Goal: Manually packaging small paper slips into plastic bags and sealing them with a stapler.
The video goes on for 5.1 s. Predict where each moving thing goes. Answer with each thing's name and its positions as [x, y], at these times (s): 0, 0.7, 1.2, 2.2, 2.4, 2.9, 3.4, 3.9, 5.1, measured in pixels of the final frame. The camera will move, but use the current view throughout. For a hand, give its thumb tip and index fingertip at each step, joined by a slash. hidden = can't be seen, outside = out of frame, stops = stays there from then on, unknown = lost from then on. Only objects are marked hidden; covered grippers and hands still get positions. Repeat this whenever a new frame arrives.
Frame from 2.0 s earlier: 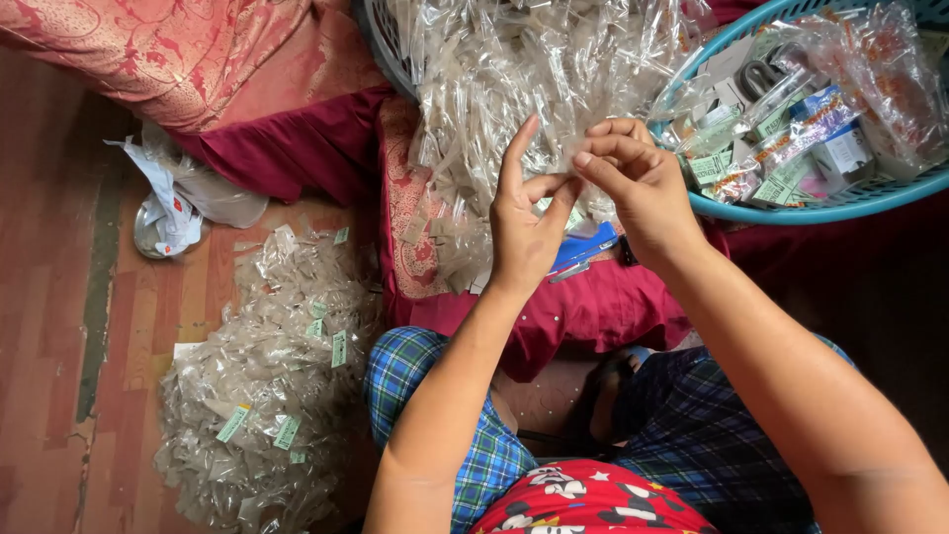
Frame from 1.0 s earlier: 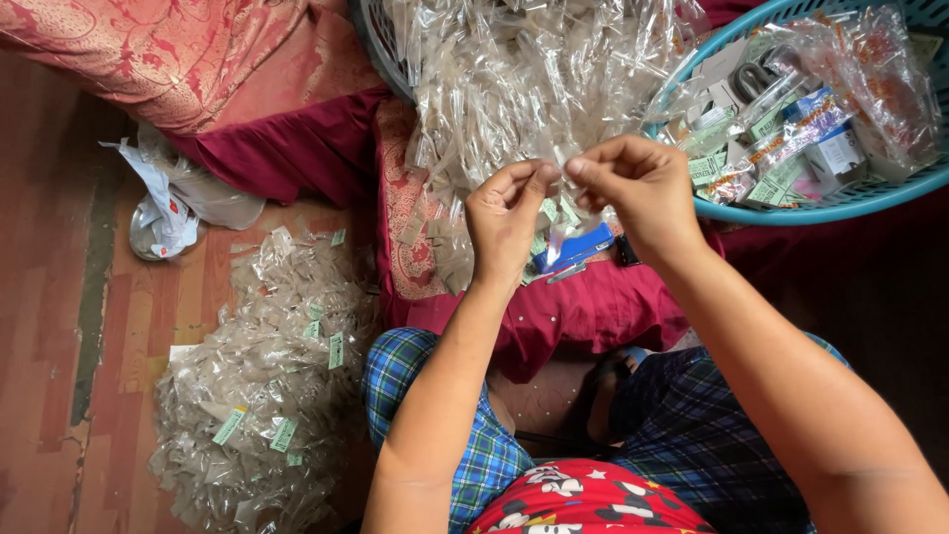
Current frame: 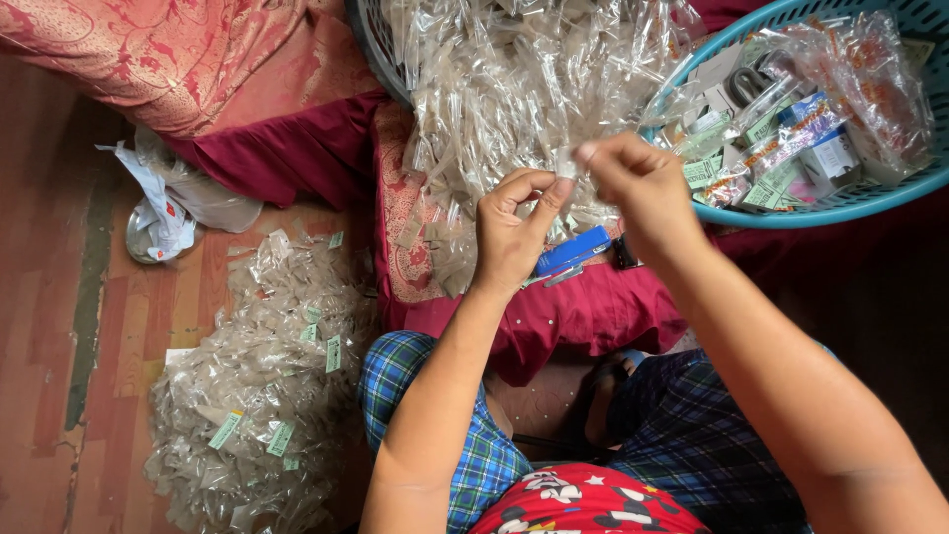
bunch of clear plastic bags: [560, 205] [534, 187] [552, 192] [578, 196] [528, 189] [565, 221] [583, 195] [614, 180] [565, 209]
left hand: [567, 181]/[571, 189] [539, 170]/[547, 171] [589, 195]/[591, 192] [596, 205]/[598, 205] [526, 162]/[531, 159] [562, 173]/[568, 173] [600, 198]/[601, 200] [622, 231]/[623, 228] [561, 176]/[572, 178]
right hand: [580, 146]/[577, 150] [638, 98]/[643, 66] [573, 164]/[548, 156] [640, 102]/[632, 103] [635, 109]/[637, 120] [558, 160]/[562, 154] [596, 126]/[580, 133] [607, 131]/[612, 130] [562, 157]/[565, 153]

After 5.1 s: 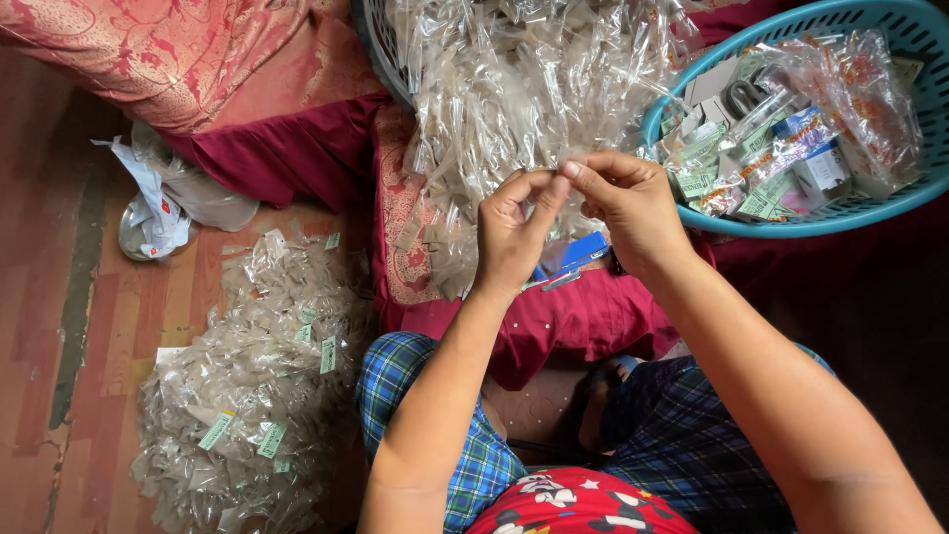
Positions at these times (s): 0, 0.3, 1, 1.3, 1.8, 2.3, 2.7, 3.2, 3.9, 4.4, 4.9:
bunch of clear plastic bags: [566, 215] [598, 184] [556, 206] [560, 229] [628, 182] [657, 186] [655, 185] [553, 224] [561, 229] [522, 208] [486, 192]
white paper label card: hidden hidden hidden hidden hidden hidden hidden [516, 146] [576, 169] [514, 142] [474, 141]
blue stapler: [574, 257] [574, 257] [574, 257] [574, 257] [574, 257] [574, 257] [574, 257] [574, 257] [574, 257] [574, 257] [557, 246]
left hand: [563, 182]/[574, 185] [604, 213]/[605, 224] [547, 179]/[556, 182] [562, 180]/[569, 185] [531, 179]/[530, 159] [532, 240]/[572, 211] [459, 179]/[464, 150] [497, 163]/[500, 152] [544, 189]/[541, 152] [501, 167]/[497, 188] [463, 163]/[461, 188]
right hand: [564, 164]/[566, 160] [619, 115]/[590, 138] [544, 187]/[567, 131] [557, 172]/[559, 165] [656, 106]/[645, 115] [686, 103]/[676, 107] [680, 106]/[675, 102] [552, 169]/[582, 110] [551, 194]/[563, 167] [552, 184]/[562, 144] [572, 262]/[566, 233]

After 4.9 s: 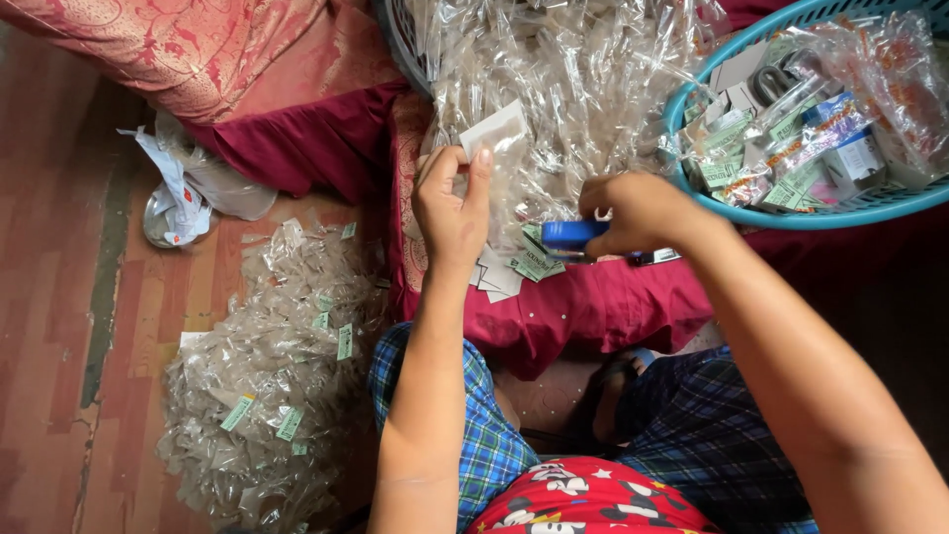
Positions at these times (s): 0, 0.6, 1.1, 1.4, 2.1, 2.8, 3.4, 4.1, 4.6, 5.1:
bunch of clear plastic bags: [504, 181] [606, 225] [634, 225] [632, 225] [516, 191] [486, 203] [522, 244] [523, 248] [526, 237] [301, 218]
white paper label card: [492, 129] hidden hidden hidden [496, 130] [480, 159] [531, 199] [539, 218] [542, 192] [205, 181]
blue stapler: [575, 236] [680, 109] [694, 120] [683, 126] [597, 185] [569, 263] stops
black hole punch: [652, 255] [652, 255] [652, 255] [652, 255] [652, 255] [661, 247] [592, 202] [581, 218] [624, 195] [664, 249]
left hand: [481, 151]/[479, 177] [611, 172]/[592, 202] [629, 194]/[624, 208] [624, 192]/[619, 201] [488, 142]/[493, 149] [458, 150]/[463, 168] [530, 177]/[534, 182] [531, 177]/[535, 181] [518, 168]/[524, 170] [166, 194]/[175, 199]
right hand: [589, 253]/[583, 224] [656, 82]/[632, 120] [740, 57]/[704, 118] [735, 71]/[669, 106] [577, 222]/[590, 190] [670, 260]/[672, 230] [605, 190]/[598, 172] [579, 207]/[575, 198] [620, 203]/[619, 170] [658, 214]/[635, 209]

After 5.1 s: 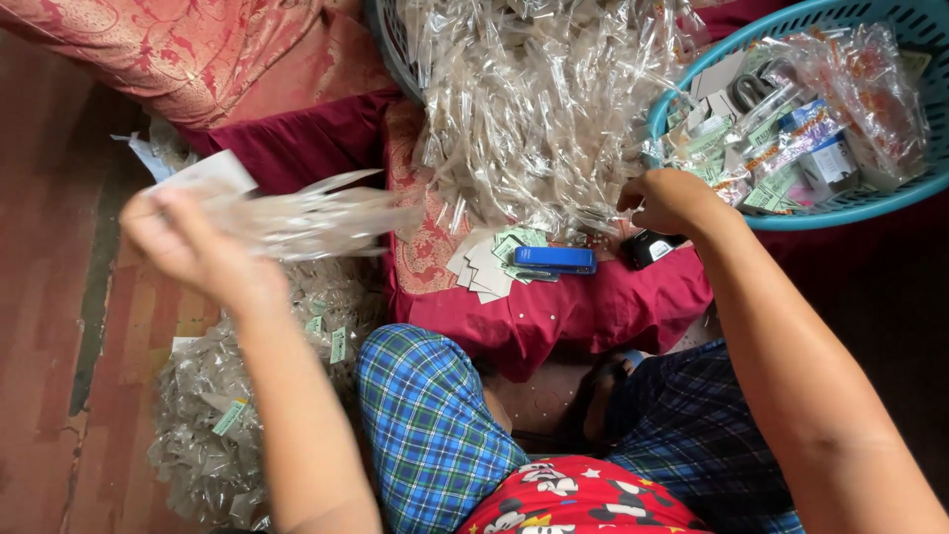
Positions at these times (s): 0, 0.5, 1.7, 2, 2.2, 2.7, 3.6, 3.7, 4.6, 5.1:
bunch of clear plastic bags: hidden hidden [592, 132] [594, 134] [596, 133] [569, 169] [564, 180] [563, 179] [548, 188] [579, 172]
left hand: [165, 194]/[174, 199] [389, 162]/[393, 160] [596, 162]/[608, 154] [596, 173]/[605, 162] [593, 174]/[601, 164] [571, 149]/[576, 135] [561, 126]/[580, 97] [554, 128]/[562, 87] [541, 124]/[505, 96] [577, 141]/[542, 88]
right hand: [646, 215]/[624, 211] [586, 228]/[578, 226] [604, 130]/[618, 131] [625, 97]/[630, 83] [635, 102]/[632, 85] [675, 77]/[676, 79] [555, 182]/[566, 171] [563, 170]/[566, 170] [559, 175]/[559, 174] [591, 133]/[662, 65]

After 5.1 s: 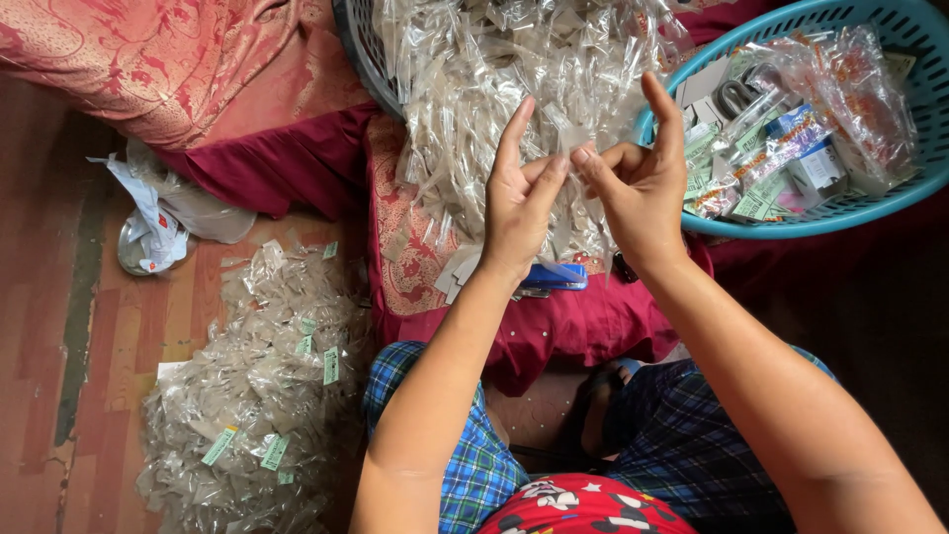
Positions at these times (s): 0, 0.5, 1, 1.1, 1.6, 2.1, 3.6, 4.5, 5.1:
bunch of clear plastic bags: [568, 190] [567, 187] [558, 203] [534, 195] [542, 203] [536, 203] [577, 191] [624, 214] [621, 211]
left hand: [564, 159]/[527, 104] [578, 165]/[523, 98] [562, 156]/[572, 153] [532, 144]/[542, 141] [544, 167]/[547, 164] [547, 154]/[553, 152] [588, 162]/[595, 169] [622, 211]/[630, 211] [612, 207]/[621, 200]
right hand: [579, 150]/[650, 79] [572, 160]/[578, 129] [608, 109]/[611, 113] [597, 137]/[603, 139] [563, 158]/[560, 148] [558, 233]/[558, 236] [594, 128]/[593, 147] [729, 72]/[670, 126] [623, 133]/[637, 131]

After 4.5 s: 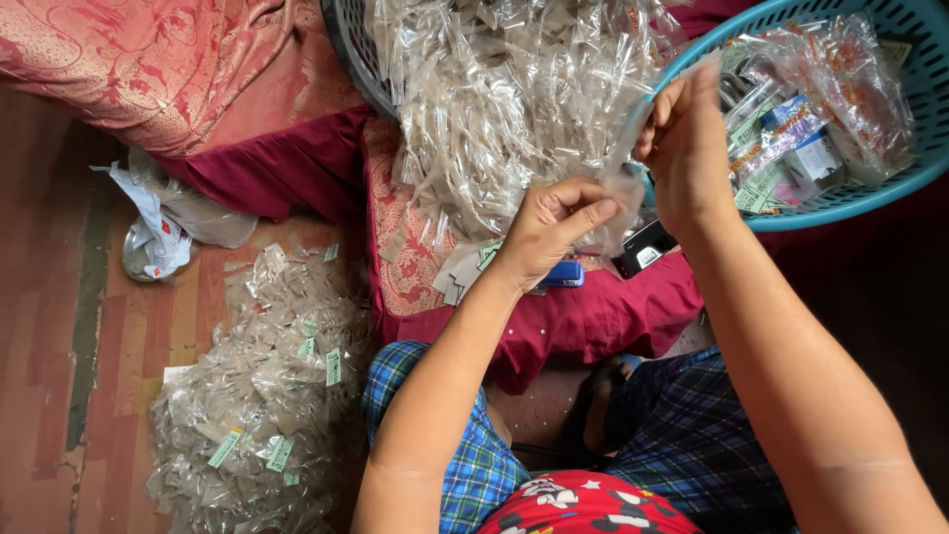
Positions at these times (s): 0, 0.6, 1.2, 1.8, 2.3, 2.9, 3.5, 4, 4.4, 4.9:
bunch of clear plastic bags: [615, 211] [612, 208] [570, 202] [572, 194] [501, 167] [480, 169] [545, 193] [599, 208] [549, 186] [564, 196]
left hand: [614, 208]/[622, 208] [603, 204]/[613, 197] [559, 156]/[566, 161] [578, 161]/[587, 164] [497, 136]/[512, 147] [469, 133]/[485, 140] [549, 161]/[555, 166] [597, 202]/[602, 205] [539, 154]/[551, 159] [564, 163]/[575, 163]
right hand: [715, 66]/[659, 122] [611, 129]/[625, 128] [548, 162]/[585, 87] [570, 135]/[572, 146] [587, 192]/[581, 185] [559, 163]/[559, 160] [569, 179]/[558, 178] [598, 140]/[604, 143] [549, 159]/[562, 142] [564, 151]/[573, 147]

